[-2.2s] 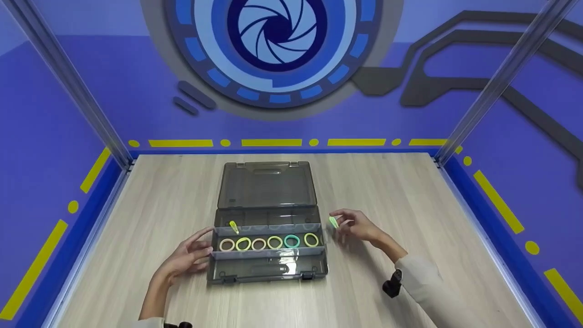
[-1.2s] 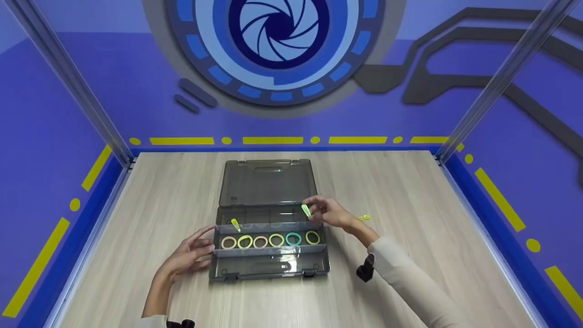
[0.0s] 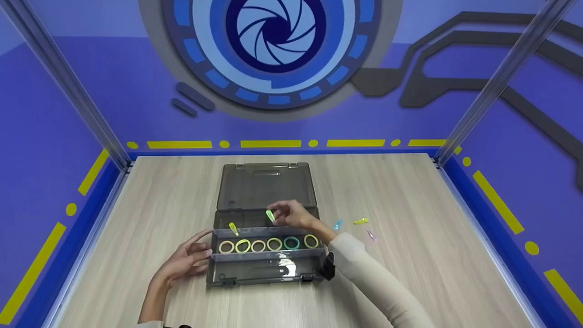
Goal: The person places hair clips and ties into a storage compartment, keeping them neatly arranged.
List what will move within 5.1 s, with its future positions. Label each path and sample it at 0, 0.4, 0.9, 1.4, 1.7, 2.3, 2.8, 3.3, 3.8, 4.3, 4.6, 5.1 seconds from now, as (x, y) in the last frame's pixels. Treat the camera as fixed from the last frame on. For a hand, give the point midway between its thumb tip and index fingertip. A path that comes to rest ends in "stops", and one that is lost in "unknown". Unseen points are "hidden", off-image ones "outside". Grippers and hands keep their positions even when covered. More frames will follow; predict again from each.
light green hair clip: (271, 216) (263, 217) (251, 219) (249, 225) stops
right hand: (275, 221) (269, 222) (258, 224) (256, 226) (256, 227) (261, 223) (271, 218) (288, 217) (327, 210) (348, 219) (345, 220) (342, 226)

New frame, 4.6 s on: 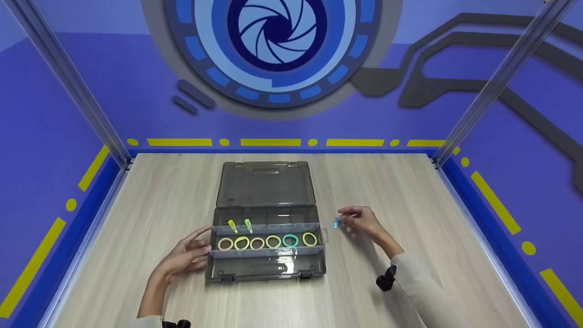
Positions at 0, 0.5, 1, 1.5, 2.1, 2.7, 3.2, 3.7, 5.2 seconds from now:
blue hair clip: (337, 222) (335, 223) (335, 226) (337, 227) (337, 222) (332, 213) (322, 207) (304, 209) (267, 216)
right hand: (344, 219) (340, 224) (339, 226) (340, 229) (342, 225) (337, 218) (326, 211) (309, 213) (273, 221)

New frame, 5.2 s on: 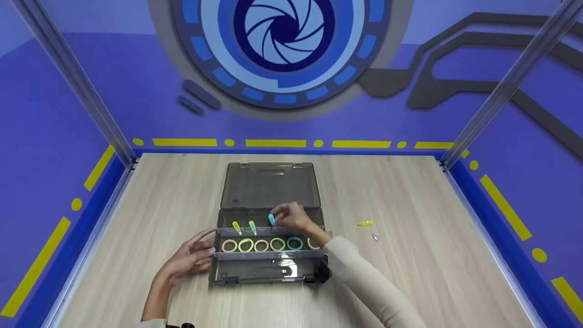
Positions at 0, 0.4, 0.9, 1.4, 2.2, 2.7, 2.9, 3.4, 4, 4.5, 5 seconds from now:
right hand: (278, 223) (279, 225) (277, 225) (278, 225) (324, 212) (365, 216) (369, 219) (369, 226) (373, 224) (367, 225) (364, 227)

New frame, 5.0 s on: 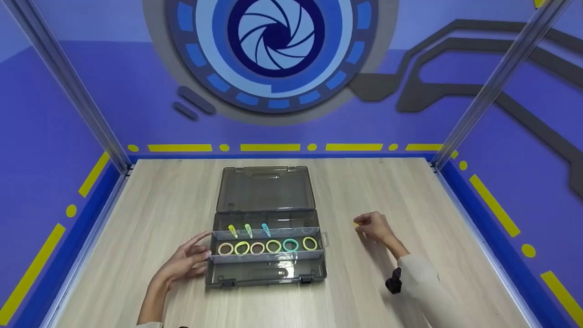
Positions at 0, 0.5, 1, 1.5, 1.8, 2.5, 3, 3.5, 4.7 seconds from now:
yellow hair clip: (357, 225) (355, 223) (354, 222) (349, 218) (343, 214) (323, 214) (307, 213) (292, 213) (280, 224)
right hand: (359, 228) (361, 227) (357, 227) (355, 222) (348, 219) (329, 218) (313, 218) (298, 219) (288, 227)

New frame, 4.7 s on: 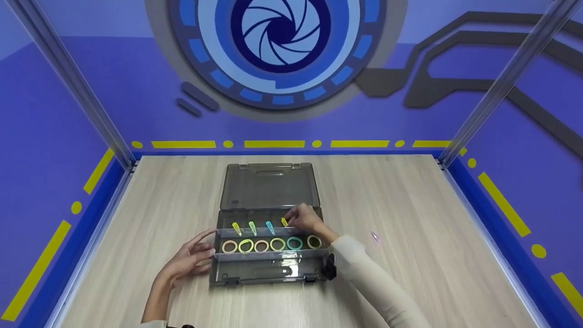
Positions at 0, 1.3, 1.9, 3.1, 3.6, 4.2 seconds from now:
right hand: (293, 225) (333, 208) (370, 217) (377, 236) stops

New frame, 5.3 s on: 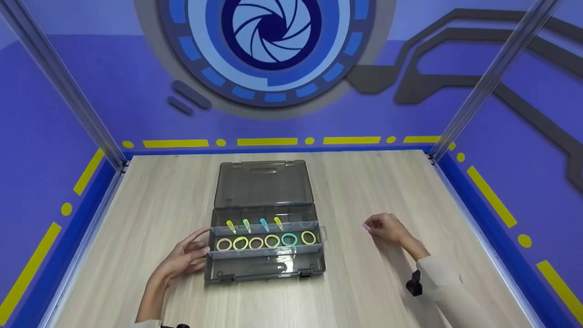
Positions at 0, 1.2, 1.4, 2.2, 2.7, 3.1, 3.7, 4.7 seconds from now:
pink hair clip: (367, 227) (343, 213) (336, 212) (317, 207) (302, 205) (294, 207) (291, 213) (291, 218)
right hand: (368, 229) (347, 217) (340, 215) (322, 211) (307, 209) (299, 210) (297, 217) (297, 221)

